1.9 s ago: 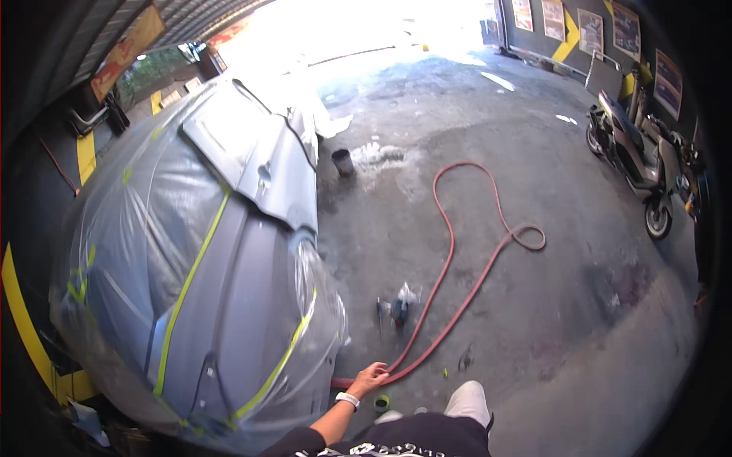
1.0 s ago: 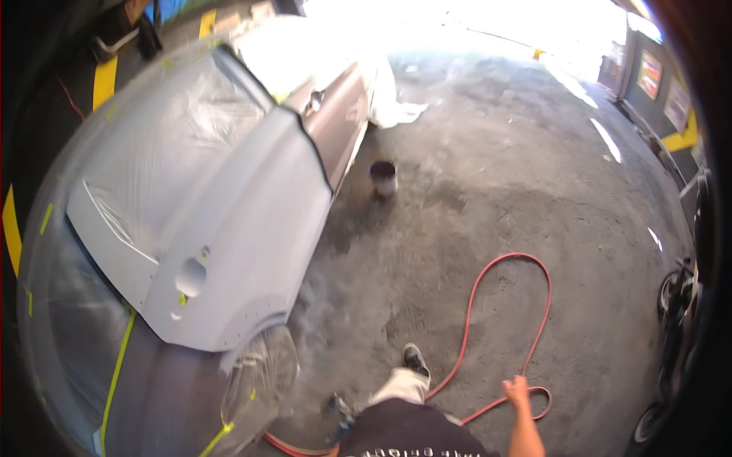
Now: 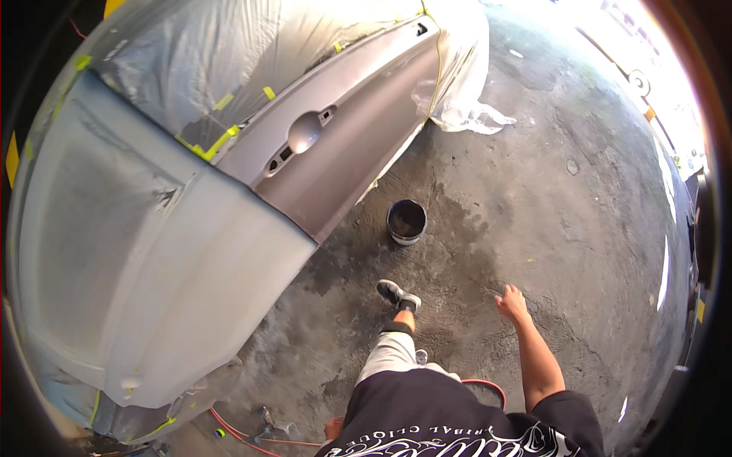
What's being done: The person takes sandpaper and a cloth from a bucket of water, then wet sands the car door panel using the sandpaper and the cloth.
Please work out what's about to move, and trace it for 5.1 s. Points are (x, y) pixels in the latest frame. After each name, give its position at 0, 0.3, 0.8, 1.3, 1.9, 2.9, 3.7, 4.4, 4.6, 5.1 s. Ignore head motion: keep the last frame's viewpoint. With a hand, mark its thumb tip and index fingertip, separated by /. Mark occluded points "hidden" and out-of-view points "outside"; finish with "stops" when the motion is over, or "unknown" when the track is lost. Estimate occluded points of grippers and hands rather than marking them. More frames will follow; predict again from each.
dark grey sandpaper: hidden hidden hidden hidden (410, 215) (405, 214) (406, 214) (336, 132) (363, 100) (340, 108)
crumpled beige cloth: hidden hidden hidden hidden hidden (401, 223) (396, 219) (356, 80) (343, 77) (336, 75)
left hand: (343, 418)/(341, 418) (350, 337)/(348, 336) (388, 238)/(385, 237) (412, 225)/(408, 219) (399, 237)/(396, 230) (395, 221)/(396, 217) (389, 219)/(387, 216) (349, 80)/(360, 70) (337, 81)/(348, 69) (340, 79)/(342, 69)
right hand: (496, 300)/(507, 287) (449, 267)/(451, 254) (410, 240)/(409, 238) (411, 243)/(409, 245) (411, 212)/(410, 210) (406, 218)/(408, 214) (410, 213)/(400, 215) (345, 141)/(332, 129) (363, 115)/(356, 98) (349, 118)/(340, 106)

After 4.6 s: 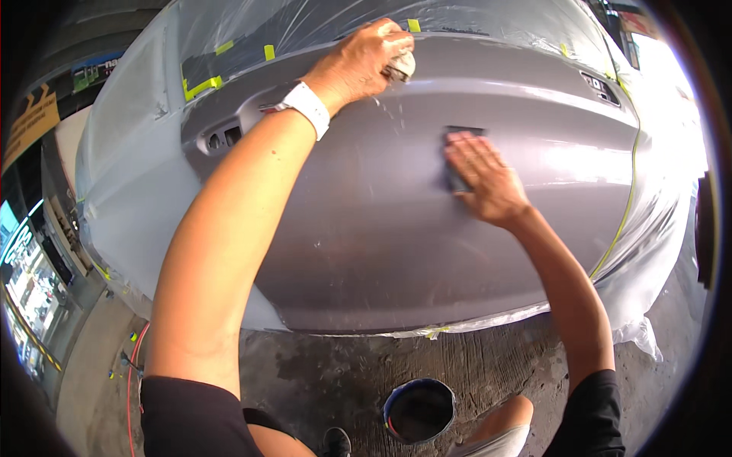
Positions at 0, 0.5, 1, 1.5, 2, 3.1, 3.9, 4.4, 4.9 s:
dark grey sandpaper: (462, 158) (387, 129) (350, 162) (474, 184) (494, 200) (435, 214) (472, 234) (455, 243) (304, 259)
crumpled beige cloth: (399, 65) (383, 56) (412, 62) (416, 66) (410, 63) (402, 87) (399, 95) (396, 95) (392, 92)
left hand: (389, 70)/(407, 49) (397, 70)/(399, 48) (424, 73)/(424, 53) stops
right hand: (454, 191)/(449, 146) (404, 164)/(384, 123) (348, 203)/(340, 157) (464, 217)/(462, 173) (491, 224)/(484, 189) (436, 250)/(423, 209) (470, 257)/(455, 231) (473, 261)/(445, 250) (342, 289)/(312, 273)

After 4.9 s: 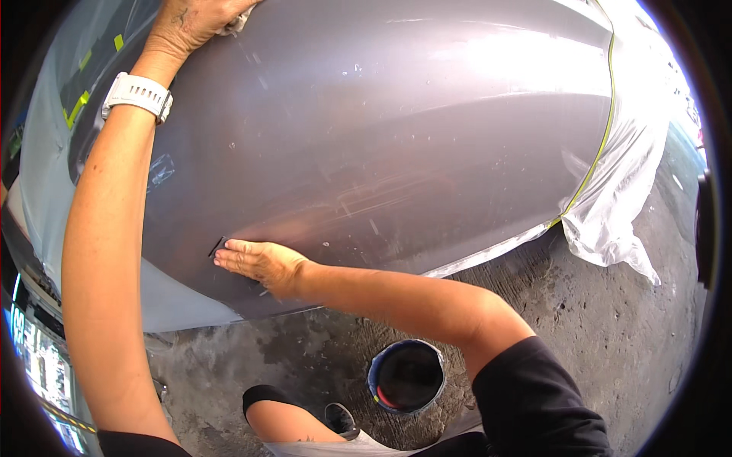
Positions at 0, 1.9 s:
dark grey sandpaper: (223, 250) (414, 233)
crumpled beige cloth: (236, 19) (282, 108)
left hand: outside (286, 81)/(298, 54)
right hand: (275, 271)/(236, 263) (424, 244)/(390, 240)

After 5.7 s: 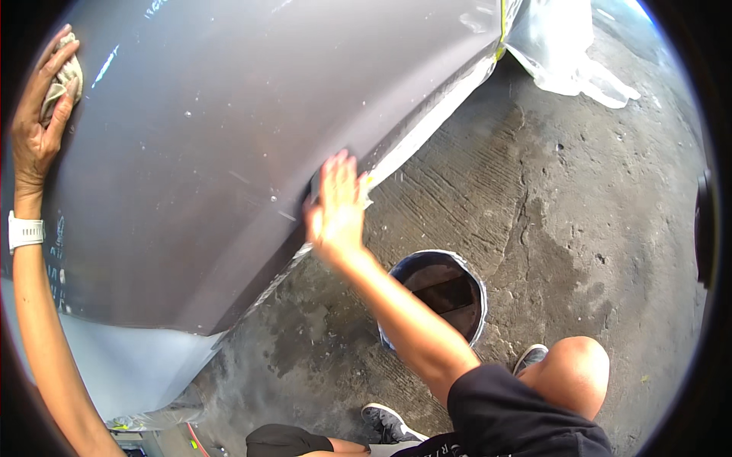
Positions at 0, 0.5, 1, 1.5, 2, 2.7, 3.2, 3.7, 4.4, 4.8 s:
dark grey sandpaper: (328, 183) (357, 154) (373, 112) (385, 68) (372, 56) (367, 85) (301, 122) (382, 87) (336, 148) (389, 87)
right hand: (314, 197)/(336, 152) (336, 173)/(358, 132) (346, 126)/(380, 95) (356, 68)/(392, 58) (334, 68)/(379, 46) (329, 96)/(373, 70) (273, 139)/(319, 93) (353, 93)/(393, 74) (308, 154)/(348, 115) (360, 93)/(398, 72)

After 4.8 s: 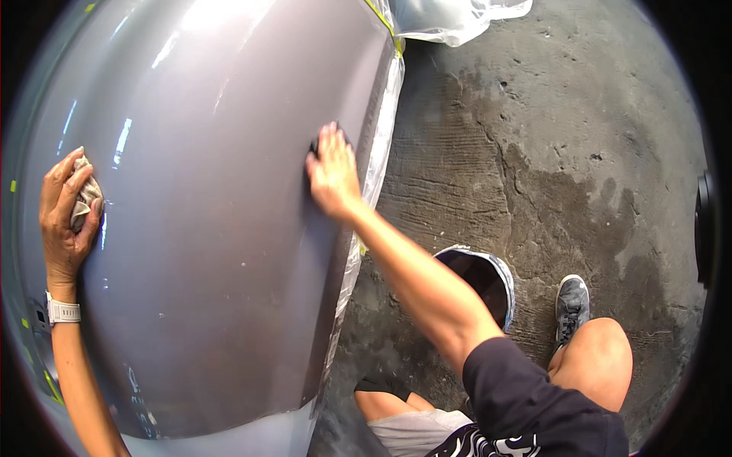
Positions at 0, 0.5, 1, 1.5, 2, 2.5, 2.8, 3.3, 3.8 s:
dark grey sandpaper: (326, 149) (325, 151) (320, 154) (341, 126) (344, 135) (348, 142) (336, 191) (334, 227) (334, 256)
right hand: (308, 168)/(326, 131) (306, 170)/(323, 135) (302, 180)/(320, 140) (323, 144)/(341, 115) (328, 156)/(345, 124) (332, 156)/(351, 124) (325, 210)/(341, 171) (322, 251)/(331, 212) (319, 270)/(327, 229)

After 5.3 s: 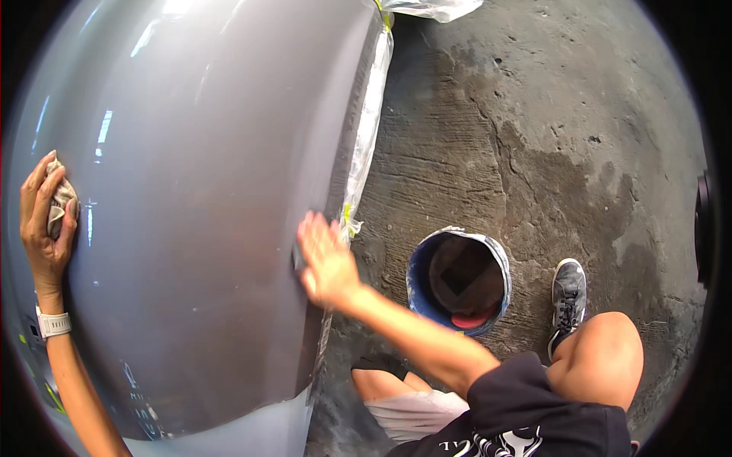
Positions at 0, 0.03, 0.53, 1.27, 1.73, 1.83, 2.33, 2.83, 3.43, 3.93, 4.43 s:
dark grey sandpaper: (307, 249) (303, 271) (325, 108) (320, 237) (325, 267) (335, 251) (325, 210) (355, 177) (336, 199) (313, 155) (282, 193)
right hand: (299, 258)/(302, 210) (297, 287)/(295, 240) (307, 127)/(325, 95) (326, 247)/(325, 200) (328, 276)/(325, 247) (339, 257)/(336, 231) (323, 248)/(321, 210) (348, 216)/(347, 176) (344, 228)/(333, 189) (294, 186)/(306, 146) (265, 215)/(282, 169)

